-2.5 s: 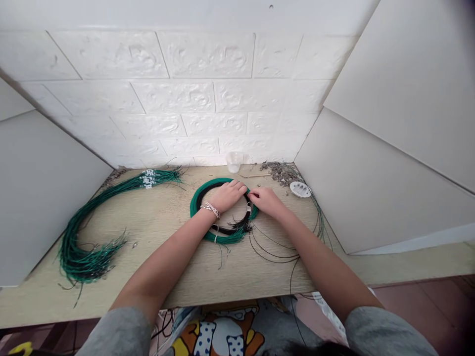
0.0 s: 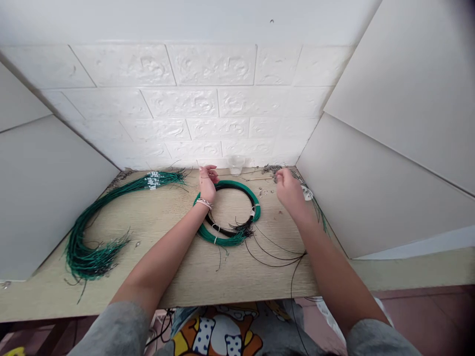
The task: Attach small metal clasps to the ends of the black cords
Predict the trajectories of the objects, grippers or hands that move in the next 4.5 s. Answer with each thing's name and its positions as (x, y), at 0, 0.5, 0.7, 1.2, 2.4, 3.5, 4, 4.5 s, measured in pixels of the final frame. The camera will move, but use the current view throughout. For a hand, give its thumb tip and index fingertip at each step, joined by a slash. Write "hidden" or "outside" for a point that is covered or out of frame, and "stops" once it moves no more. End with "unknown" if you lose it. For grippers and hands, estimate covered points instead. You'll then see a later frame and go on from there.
thin green and black cord pair: (249, 175) (252, 196) (253, 195) (254, 192) (252, 192) (252, 191) (252, 190) (259, 185)
left hand: (200, 166)/(217, 169) (252, 199)/(254, 196) (253, 197)/(250, 199) (251, 194)/(253, 195) (246, 195)/(247, 193) (254, 193)/(249, 196) (254, 192)/(248, 197) (243, 183)/(238, 187)
right hand: (279, 177)/(275, 176) (257, 198)/(260, 204) (258, 197)/(258, 202) (261, 197)/(258, 202) (258, 195)/(256, 198) (257, 191)/(256, 193) (258, 186)/(258, 188) (282, 176)/(280, 178)

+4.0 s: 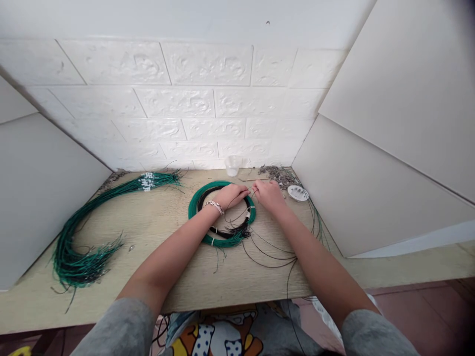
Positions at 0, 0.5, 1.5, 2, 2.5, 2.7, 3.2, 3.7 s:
thin green and black cord pair: (249, 191) (255, 186) (299, 171) (308, 153) (237, 164) (204, 170) (208, 261) (203, 251)
left hand: (250, 193)/(245, 198) (240, 184)/(234, 188) (238, 183)/(235, 189) (233, 173)/(227, 183) (220, 202)/(226, 178) (198, 189)/(193, 154) (246, 196)/(234, 201) (226, 200)/(228, 202)
right hand: (255, 186)/(255, 189) (278, 177)/(276, 179) (396, 145)/(380, 150) unknown

